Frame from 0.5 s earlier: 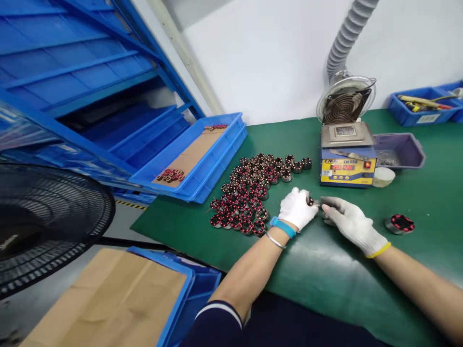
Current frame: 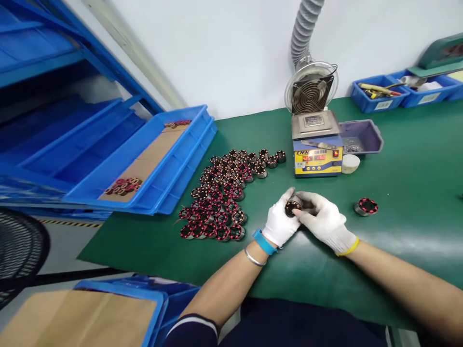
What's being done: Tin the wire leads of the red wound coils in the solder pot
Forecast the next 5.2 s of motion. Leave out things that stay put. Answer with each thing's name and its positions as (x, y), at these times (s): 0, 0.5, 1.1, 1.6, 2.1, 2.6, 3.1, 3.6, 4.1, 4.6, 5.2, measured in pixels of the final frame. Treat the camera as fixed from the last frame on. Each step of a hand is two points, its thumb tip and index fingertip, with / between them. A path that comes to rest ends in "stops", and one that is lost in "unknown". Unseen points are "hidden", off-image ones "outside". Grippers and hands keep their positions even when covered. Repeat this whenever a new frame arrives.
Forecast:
copper wound toroidal coil: (292, 207) (303, 198) (300, 200) (299, 202) (315, 138) (315, 105) (311, 96) (271, 192) (313, 121) (322, 112) (330, 104)
left hand: (303, 213)/(294, 189) (282, 211)/(285, 218) (275, 200)/(276, 202) (302, 213)/(295, 216) (312, 222)/(309, 219) (312, 221)/(308, 214) (309, 214)/(305, 204) (286, 199)/(265, 183) (306, 209)/(279, 181) (305, 209)/(283, 184) (304, 209)/(284, 184)
right hand: (295, 209)/(295, 196) (303, 202)/(308, 187) (300, 204)/(305, 189) (301, 204)/(305, 189) (313, 144)/(322, 126) (314, 114)/(318, 102) (306, 112)/(315, 96) unknown

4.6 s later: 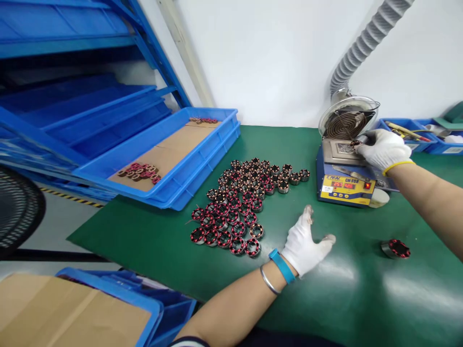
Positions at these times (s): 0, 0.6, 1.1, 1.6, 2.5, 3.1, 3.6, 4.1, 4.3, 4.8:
copper wound toroidal coil: (358, 144) (371, 138) (391, 188) (418, 253) stops
copper wound toroidal coil: (283, 186) (283, 186) (283, 186) (296, 202) (319, 226) (325, 223) (324, 225) (329, 223) (348, 190) (357, 132)
left hand: (333, 239)/(309, 206) (332, 239)/(310, 206) (309, 206)/(292, 186) (306, 202)/(298, 205) (316, 234)/(318, 233) (312, 220)/(309, 232) (308, 221)/(304, 225) (309, 226)/(309, 233) (326, 229)/(324, 233) (340, 245)/(334, 236)
right hand: (354, 147)/(361, 139) (368, 140)/(375, 136) unknown

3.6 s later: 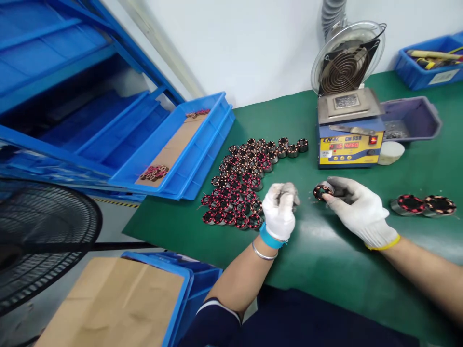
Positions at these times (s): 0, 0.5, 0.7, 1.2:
copper wound toroidal coil: (323, 191) (327, 187) (342, 147) (350, 73)
left hand: (297, 188)/(297, 193) (296, 192)/(302, 200) (320, 194)/(323, 199) (340, 208)/(336, 201)
right hand: (322, 195)/(326, 180) (327, 190)/(332, 175) (344, 152)/(353, 133) (355, 81)/(378, 82)

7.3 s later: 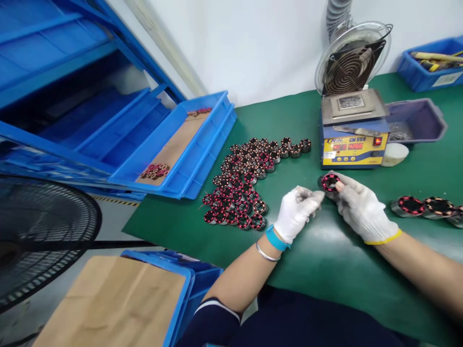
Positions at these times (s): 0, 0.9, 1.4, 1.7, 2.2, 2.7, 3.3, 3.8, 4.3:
red wound toroidal coil: (330, 183) (329, 185) (336, 179) (353, 133) (371, 82) (366, 84) (313, 185) (362, 85) (360, 94)
left hand: (327, 198)/(317, 200) (311, 196)/(310, 210) (319, 202)/(319, 210) (340, 208)/(339, 210) (342, 209)/(341, 210) (338, 204)/(334, 193) (320, 194)/(300, 174) (340, 206)/(317, 176) (340, 206)/(320, 177)
right hand: (335, 182)/(330, 173) (327, 191)/(335, 172) (334, 185)/(345, 164) unknown

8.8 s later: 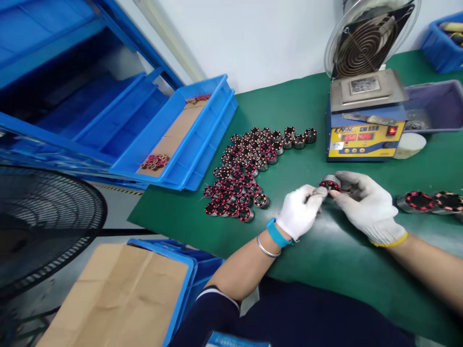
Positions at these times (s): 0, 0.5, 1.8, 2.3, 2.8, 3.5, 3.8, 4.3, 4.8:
red wound toroidal coil: (330, 185) (373, 104) (307, 168) (340, 114) (359, 85) (391, 38) (357, 95) (312, 171) (385, 59)
left hand: (324, 192)/(320, 200) (327, 189)/(324, 194) (324, 188)/(301, 163) (337, 195)/(307, 163) (336, 197)/(316, 167) (336, 197)/(317, 167) (338, 195)/(305, 160) (335, 191)/(293, 160) (335, 194)/(302, 162)
right hand: (328, 190)/(336, 175) (370, 110)/(381, 88) unknown

